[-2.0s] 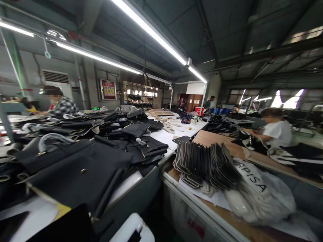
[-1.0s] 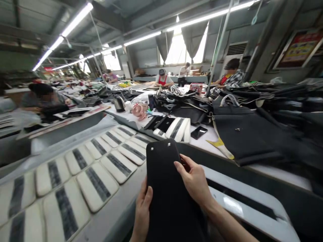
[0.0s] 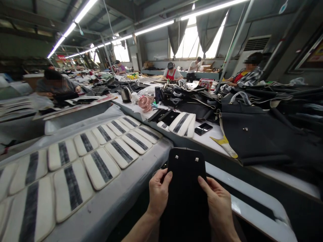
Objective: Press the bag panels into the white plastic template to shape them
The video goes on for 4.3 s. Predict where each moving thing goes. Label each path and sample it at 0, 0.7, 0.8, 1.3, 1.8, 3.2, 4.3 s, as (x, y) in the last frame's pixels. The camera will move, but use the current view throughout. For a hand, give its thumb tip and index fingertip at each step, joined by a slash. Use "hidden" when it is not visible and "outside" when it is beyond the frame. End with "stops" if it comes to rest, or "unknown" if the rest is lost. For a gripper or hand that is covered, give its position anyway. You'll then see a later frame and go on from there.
black studded bag panel: (185, 196) (196, 190) (197, 189) (197, 186) (190, 184) (165, 201) (187, 191)
left hand: (172, 172)/(173, 173) (186, 165)/(188, 169) (186, 165)/(187, 174) (184, 163)/(184, 172) (194, 153)/(196, 143) (149, 206)/(152, 193) (177, 169)/(176, 173)
right hand: (200, 176)/(198, 175) (210, 171)/(210, 177) (212, 172)/(212, 178) (214, 161)/(212, 170) (202, 164)/(204, 174) (192, 189)/(187, 184) (201, 169)/(199, 167)

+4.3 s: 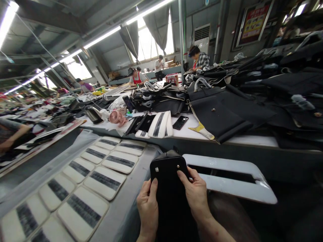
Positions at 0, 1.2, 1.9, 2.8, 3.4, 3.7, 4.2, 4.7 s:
black studded bag panel: (173, 200) (168, 203) (161, 207) (165, 205) (170, 214) (166, 210) (166, 203) (162, 199)
left hand: (157, 181)/(159, 184) (148, 162)/(159, 162) (164, 166)/(168, 156) (167, 170)/(169, 163) (169, 174)/(172, 166) (163, 164)/(167, 161) (152, 179)/(157, 161) (157, 169)/(154, 162)
right hand: (180, 170)/(180, 167) (176, 168)/(179, 155) (165, 171)/(163, 176) (172, 224)/(165, 229) outside (176, 190)/(177, 186) (174, 176)/(180, 182) (167, 178)/(175, 175)

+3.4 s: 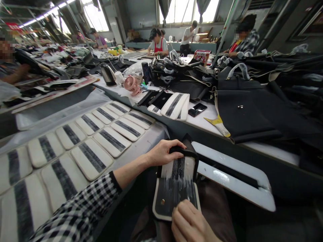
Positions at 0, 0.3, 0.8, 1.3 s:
black studded bag panel: (176, 188) (173, 184) (173, 178) (169, 173)
left hand: (182, 155)/(186, 149) (178, 144)/(181, 143) (166, 154)/(171, 139) (170, 146)/(167, 139)
right hand: (173, 220)/(177, 233) (188, 172)/(190, 168) (184, 158)/(188, 165) (177, 158)/(184, 157)

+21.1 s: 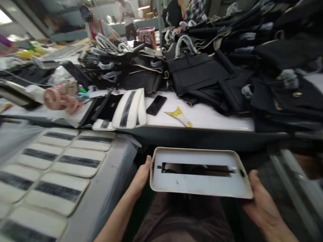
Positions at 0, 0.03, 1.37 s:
black studded bag panel: (198, 149) (195, 150) (188, 151)
white slotted plastic template: (198, 172) (197, 171) (189, 172)
left hand: (155, 158)/(159, 172) (155, 158)/(159, 172) (160, 170)/(154, 177)
right hand: (244, 169)/(233, 170) (244, 171)/(232, 171) (234, 174)/(234, 172)

